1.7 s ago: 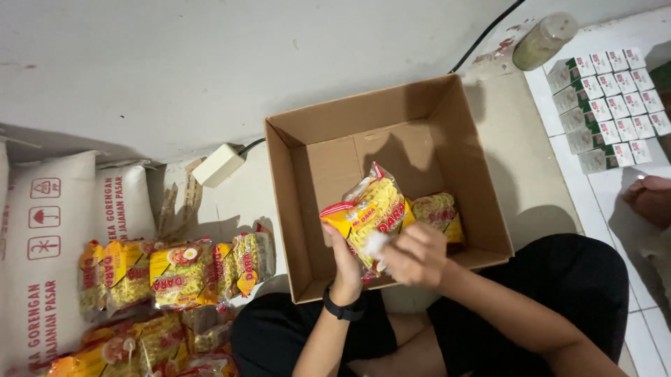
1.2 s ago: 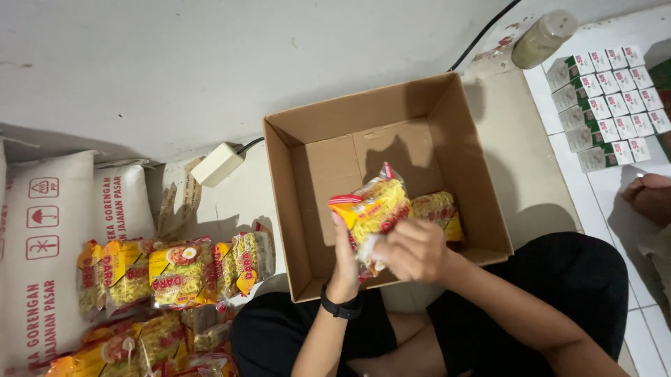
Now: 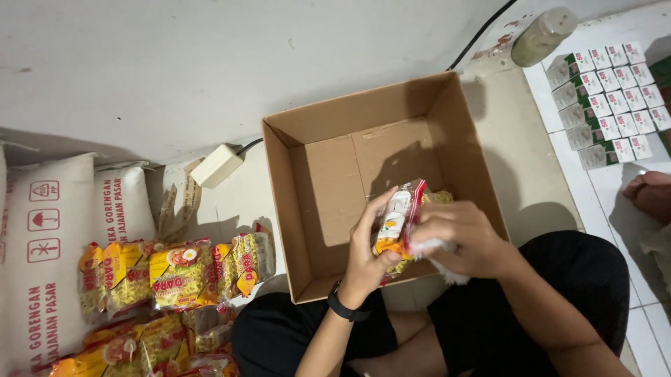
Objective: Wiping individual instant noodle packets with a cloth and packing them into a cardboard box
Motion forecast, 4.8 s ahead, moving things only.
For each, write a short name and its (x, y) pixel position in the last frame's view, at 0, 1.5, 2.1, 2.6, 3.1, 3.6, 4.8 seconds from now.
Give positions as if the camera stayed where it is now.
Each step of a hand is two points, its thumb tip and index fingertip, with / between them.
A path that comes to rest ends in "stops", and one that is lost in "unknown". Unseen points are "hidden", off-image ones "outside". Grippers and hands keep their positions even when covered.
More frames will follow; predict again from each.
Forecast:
fluffy white cloth: (435, 257) (441, 211) (442, 211) (440, 226) (450, 273) (447, 266) (436, 221)
right hand: (418, 240)/(408, 239) (431, 199)/(424, 196) (433, 197)/(423, 195) (429, 216)/(420, 215) (422, 248)/(414, 242) (417, 243)/(406, 234) (420, 207)/(416, 204)

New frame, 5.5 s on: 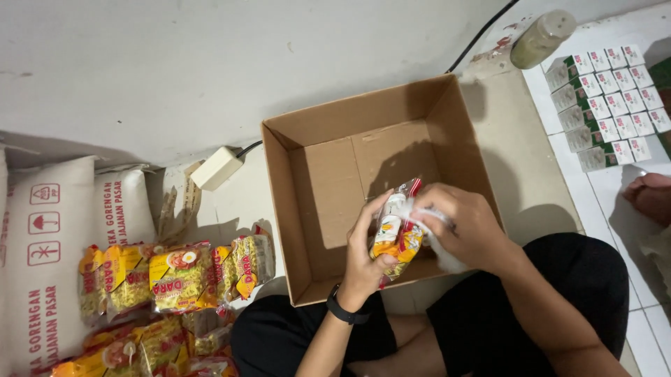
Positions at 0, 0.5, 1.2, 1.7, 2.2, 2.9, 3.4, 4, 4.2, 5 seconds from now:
yellow instant noodle packet: (397, 228) (386, 224) (376, 216) (381, 216) (390, 217) (387, 218) (384, 218) (381, 220) (388, 236) (380, 222)
fluffy white cloth: (432, 230) (416, 222) (379, 249) (384, 243) (396, 244) (385, 253) (381, 252) (370, 264) (417, 211) (360, 276)
left hand: (396, 269)/(393, 193) (365, 260)/(378, 190) (347, 245)/(365, 189) (356, 239)/(373, 192) (369, 238)/(380, 195) (365, 237)/(378, 196) (361, 234)/(375, 195) (357, 226)/(369, 196) (369, 224)/(373, 190) (348, 218)/(374, 205)
right hand: (419, 212)/(418, 207) (416, 212)/(414, 208) (384, 256)/(384, 258) (392, 258)/(387, 256) (393, 253)/(394, 253) (390, 269)/(392, 269) (387, 267)/(391, 262) (379, 267)/(383, 273) (413, 204)/(418, 211) (369, 285)/(377, 285)

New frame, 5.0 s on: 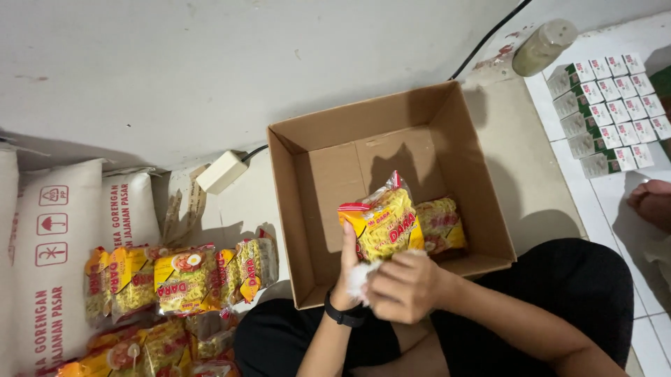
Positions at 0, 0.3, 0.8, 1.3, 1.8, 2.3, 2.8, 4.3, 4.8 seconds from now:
yellow instant noodle packet: (383, 225) (384, 234) (371, 230) (352, 221) (344, 219) (369, 216) (382, 224) (386, 242) (408, 240)
fluffy white cloth: (363, 280) (418, 215) (406, 214) (397, 221) (398, 221) (426, 233) (448, 240) (382, 275) (436, 205)
left hand: (350, 221)/(376, 209) (357, 219)/(369, 204) (333, 218)/(365, 204) (304, 219)/(329, 198) (293, 226)/(313, 203) (327, 202)/(338, 199) (347, 211)/(367, 208) (359, 207)/(376, 206) (390, 225)/(395, 194)
right hand: (372, 289)/(380, 289) (409, 207)/(418, 211) (395, 215)/(399, 212) (390, 217)/(393, 216) (394, 209)/(399, 211) (409, 184)/(411, 194) (448, 224)/(446, 221) (390, 293)/(387, 288) (422, 188)/(431, 189)

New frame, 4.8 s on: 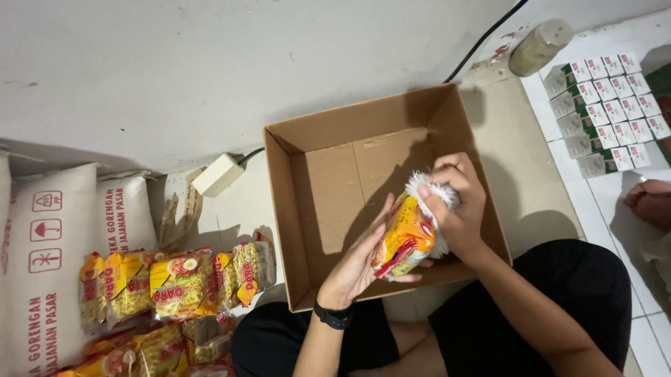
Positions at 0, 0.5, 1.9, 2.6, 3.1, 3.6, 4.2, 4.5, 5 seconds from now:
yellow instant noodle packet: (405, 237) (409, 223) (397, 209) (398, 212) (401, 217) (401, 213) (401, 212) (399, 214) (398, 207)
fluffy white cloth: (433, 201) (444, 193) (390, 229) (407, 214) (410, 218) (397, 234) (398, 218) (409, 209) (389, 234)
left hand: (386, 221)/(393, 191) (381, 213)/(393, 192) (413, 241)/(385, 185) (408, 242)/(388, 187) (414, 247)/(394, 193) (413, 246)/(394, 195) (410, 246)/(396, 195) (405, 247)/(395, 195) (410, 244)/(392, 191)
right hand: (419, 185)/(428, 186) (430, 177)/(425, 162) (396, 242)/(392, 239) (415, 227)/(405, 211) (415, 231)/(408, 219) (398, 244)/(392, 234) (405, 224)/(403, 220) (411, 211)/(407, 206) (390, 243)/(389, 231)

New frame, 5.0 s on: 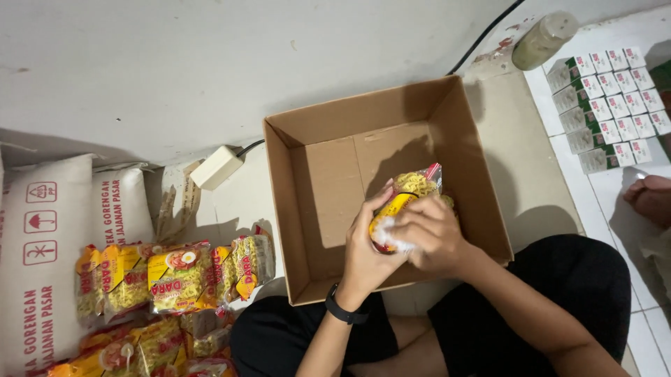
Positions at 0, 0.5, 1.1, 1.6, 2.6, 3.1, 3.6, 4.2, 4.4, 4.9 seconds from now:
fluffy white cloth: (391, 235) (381, 240) (379, 246) (385, 236) (385, 241) (387, 235) (387, 237) (405, 208) (414, 192) (401, 214)
right hand: (392, 244)/(391, 231) (386, 244)/(383, 232) (392, 249)/(381, 238) (395, 240)/(388, 230) (390, 253)/(387, 233) (406, 256)/(393, 228) (394, 248)/(392, 231) (408, 215)/(399, 204) (411, 186)/(408, 180) (401, 215)/(399, 208)

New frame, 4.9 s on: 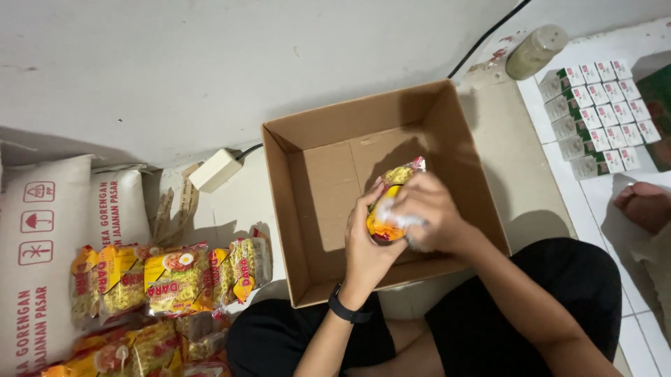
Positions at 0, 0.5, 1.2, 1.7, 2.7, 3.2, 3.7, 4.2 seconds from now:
yellow instant noodle packet: (392, 203) (397, 214) (400, 212) (391, 210) (385, 202) (398, 209) (389, 204) (378, 202)
fluffy white cloth: (397, 217) (414, 209) (431, 178) (430, 185) (415, 211) (401, 231) (400, 225) (404, 211)
left hand: (405, 238)/(385, 188) (408, 245)/(394, 196) (405, 243)/(391, 193) (401, 245)/(381, 202) (406, 234)/(380, 203) (403, 248)/(388, 207) (400, 243)/(379, 204) (397, 233)/(369, 207)
right hand: (398, 218)/(395, 211) (418, 207)/(410, 201) (424, 180)/(426, 177) (430, 196)/(428, 187) (413, 202)/(414, 205) (398, 225)/(409, 228) (397, 225)/(408, 221) (412, 218)/(407, 205)

